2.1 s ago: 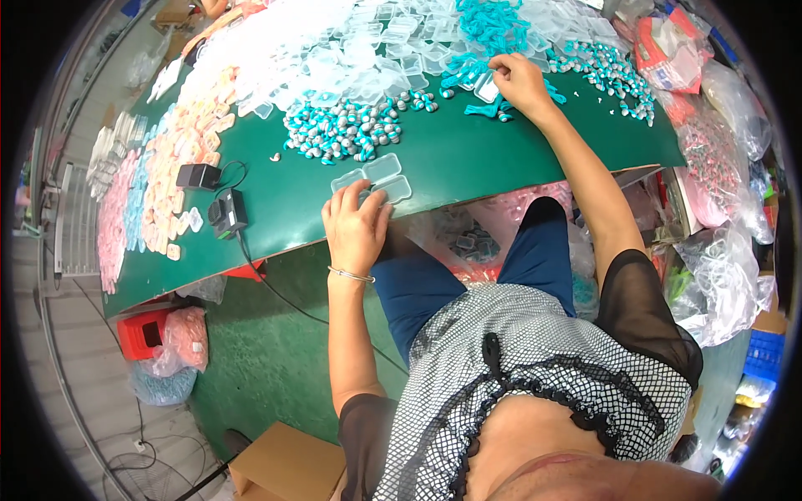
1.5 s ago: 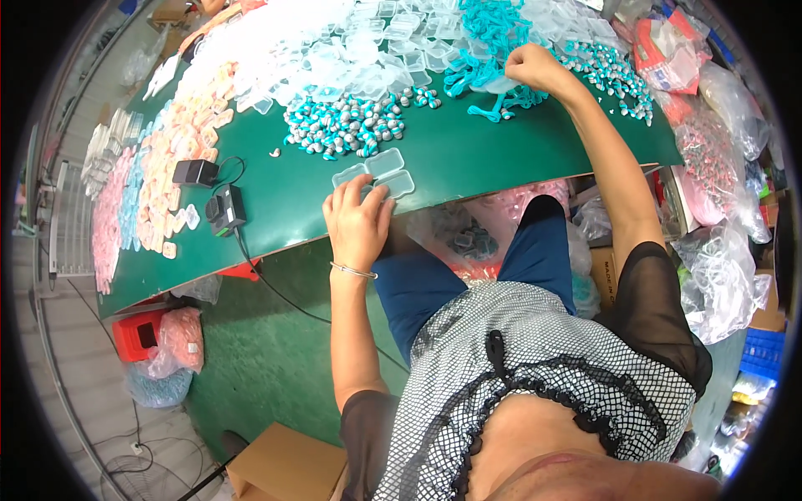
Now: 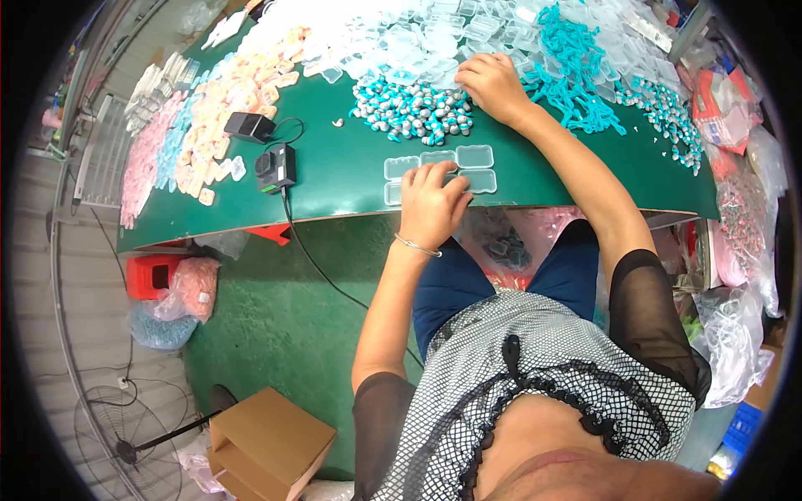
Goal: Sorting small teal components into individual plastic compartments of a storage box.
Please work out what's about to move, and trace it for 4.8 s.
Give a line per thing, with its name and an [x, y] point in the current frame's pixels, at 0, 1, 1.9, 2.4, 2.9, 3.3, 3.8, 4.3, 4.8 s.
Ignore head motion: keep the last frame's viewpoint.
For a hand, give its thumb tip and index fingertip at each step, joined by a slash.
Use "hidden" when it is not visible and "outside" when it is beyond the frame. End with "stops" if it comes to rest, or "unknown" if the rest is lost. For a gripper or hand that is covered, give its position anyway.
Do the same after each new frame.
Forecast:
clear hinged plastic box: [454, 78] [517, 155] [510, 165] stops
clear hinged plastic box: hidden hidden [492, 68] [546, 134] [548, 167] stops
clear hinged plastic box: hidden hidden hidden hidden hidden [533, 68] [581, 147] [595, 172] [590, 173]
left hand: [466, 197]/[464, 183] [493, 191]/[495, 161] [475, 120]/[468, 101] [472, 78]/[480, 64] [488, 67]/[487, 61] [495, 66]/[493, 67] [583, 175]/[577, 170] [559, 192]/[564, 165] [553, 197]/[554, 169]
right hand: [467, 86]/[459, 80] [537, 163]/[538, 155] [493, 67]/[498, 61] [542, 117]/[529, 117] [515, 77]/[512, 63] [534, 63]/[532, 60] [595, 136]/[597, 136] [610, 189]/[608, 170] [593, 199]/[596, 178]

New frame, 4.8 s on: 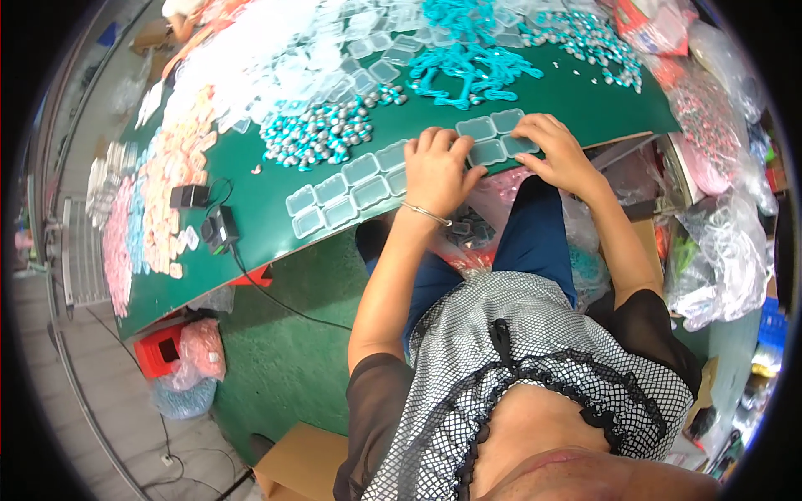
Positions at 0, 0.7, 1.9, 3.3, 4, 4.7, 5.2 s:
clear hinged plastic box: [514, 132] hidden [493, 143] stops
clear hinged plastic box: hidden hidden hidden [531, 100] [564, 123] stops
clear hinged plastic box: hidden hidden [358, 43] [503, 78] [524, 86] [572, 94] [586, 101]
left hand: [479, 171]/[470, 143] [329, 93]/[305, 71] [363, 48]/[365, 41] [509, 70]/[516, 69] [521, 78]/[525, 79] [570, 101]/[562, 88] [531, 75]/[528, 73]
right hand: [523, 158]/[520, 135] [380, 86]/[357, 74] [380, 50]/[374, 37] [545, 93]/[540, 77] [565, 94]/[557, 74] [588, 104]/[585, 94] [599, 125]/[600, 113]

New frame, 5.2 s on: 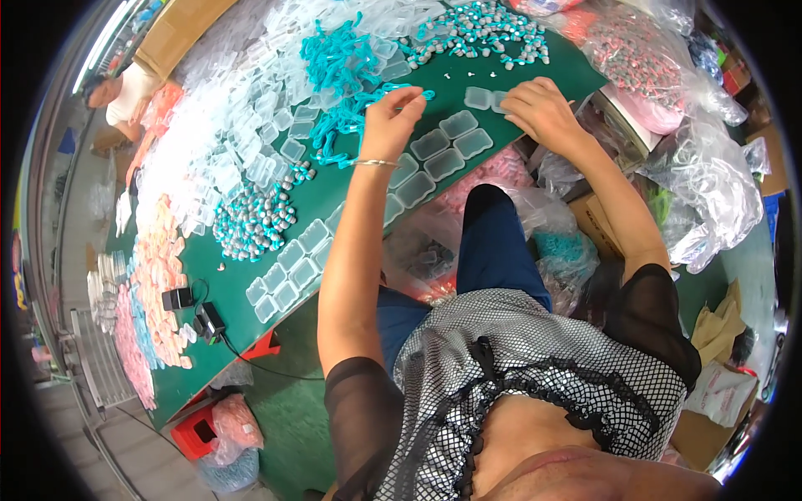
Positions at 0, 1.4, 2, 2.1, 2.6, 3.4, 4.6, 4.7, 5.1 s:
clear hinged plastic box: hidden hidden [305, 146] [304, 142] [360, 103] [512, 95] [529, 100] [549, 96] [546, 83]
clear hinged plastic box: hidden hidden hidden hidden hidden [301, 135] [514, 118] [514, 94] [514, 94]
left hand: [421, 101]/[421, 97] [319, 139]/[305, 125] [288, 161]/[276, 148] [293, 158]/[279, 144] [277, 159]/[284, 145] [303, 135]/[309, 124] [492, 132]/[527, 116] [481, 141]/[514, 118] [434, 199]/[451, 179]
right hand: [512, 119]/[507, 107] [348, 120]/[342, 116] [322, 140]/[314, 116] [319, 134]/[309, 109] [381, 104]/[375, 94] [535, 115]/[521, 105] [546, 101]/[539, 91] [560, 94]/[553, 83] [569, 84]/[571, 76]

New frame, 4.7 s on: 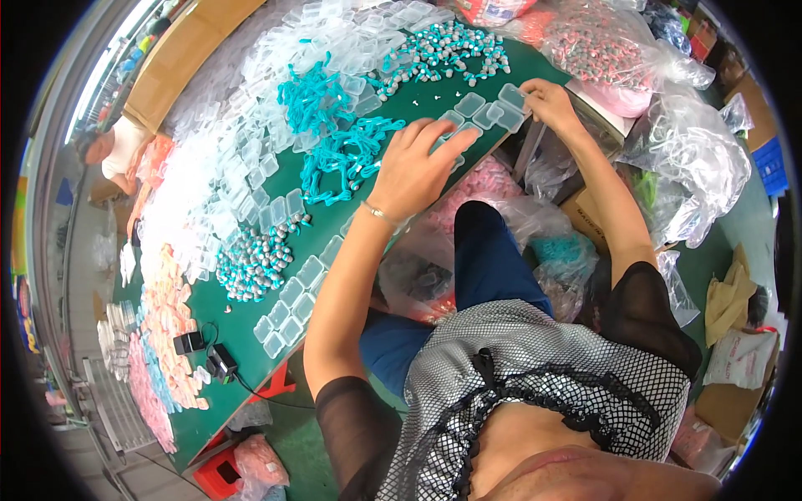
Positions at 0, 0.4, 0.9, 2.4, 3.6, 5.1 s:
clear hinged plastic box: [511, 105] [508, 93] [503, 93] stops
bunch of teal cords: hidden hidden [340, 158] [338, 151] [278, 177] [279, 205]
left hand: [449, 162]/[474, 134] [414, 224]/[425, 203] [378, 276]/[378, 263] [351, 153]/[330, 136] [286, 140]/[290, 147] [265, 182]/[277, 177]
right hand: [522, 101]/[514, 91] [531, 89]/[531, 81] [514, 102]/[514, 99] [372, 146]/[354, 128] [312, 165]/[289, 143] [374, 116]/[374, 108]

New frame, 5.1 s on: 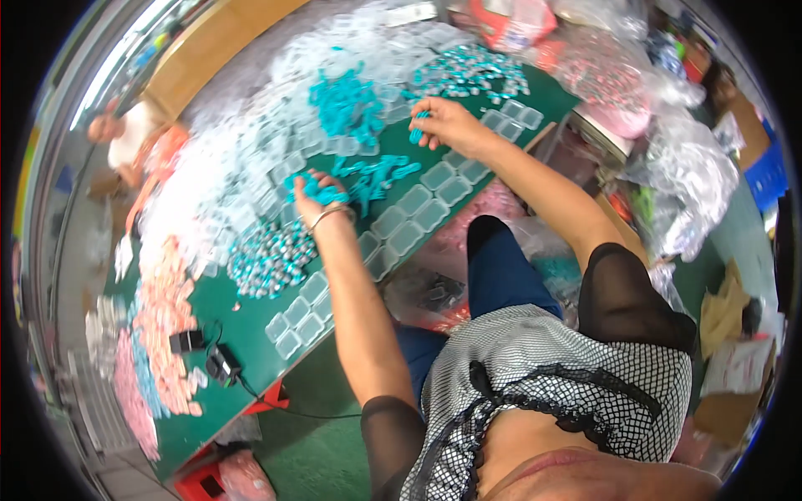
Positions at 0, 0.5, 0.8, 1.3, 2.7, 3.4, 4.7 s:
bunch of teal cords: [317, 190] [330, 183] [338, 182] [355, 171] [375, 161] [385, 161] [357, 184]
small teal cord: [417, 128] [537, 99] [532, 118] [534, 119] hidden hidden [533, 119]
left hand: [296, 172]/[309, 169] [307, 165]/[323, 159] [315, 164]/[331, 159] [331, 153]/[347, 151] [358, 144]/[369, 141] [365, 141]/[373, 142] [333, 172]/[346, 166]
right hand: [418, 119]/[416, 113] [540, 106]/[531, 95] [541, 116]/[528, 110] [537, 112]/[528, 106] [519, 126]/[516, 121] [522, 126]/[514, 119] [462, 128]/[454, 118]

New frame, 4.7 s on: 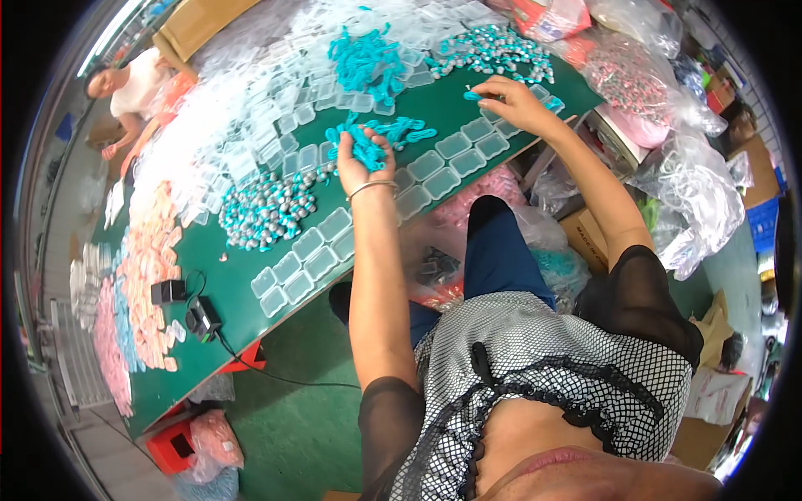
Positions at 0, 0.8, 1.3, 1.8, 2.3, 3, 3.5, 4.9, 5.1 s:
bunch of teal cords: [363, 147] [382, 142] [401, 140] [398, 141] [390, 137] [406, 140] [411, 143] [402, 148] [401, 152]
small teal cord: [474, 95] [503, 128] [512, 125] stops
small teal cord: hidden hidden hidden [398, 134] [467, 117] [485, 143] hidden hidden hidden
small teal cord: hidden hidden hidden hidden hidden hidden [417, 133] [457, 162] [457, 164]
left hand: [340, 131]/[354, 127] [362, 123]/[376, 121] [379, 120]/[396, 115] [379, 121]/[398, 111] [369, 121]/[385, 113] [383, 122]/[399, 117] [390, 119]/[402, 115] [387, 122]/[397, 119] [386, 127]/[401, 122]
right hand: [479, 104]/[472, 93] [516, 129]/[511, 122] [414, 132]/[414, 128] [401, 132]/[404, 122] [482, 116]/[479, 110] [496, 140]/[492, 132] [420, 133]/[422, 133] [473, 162]/[468, 154] [471, 166]/[468, 160]

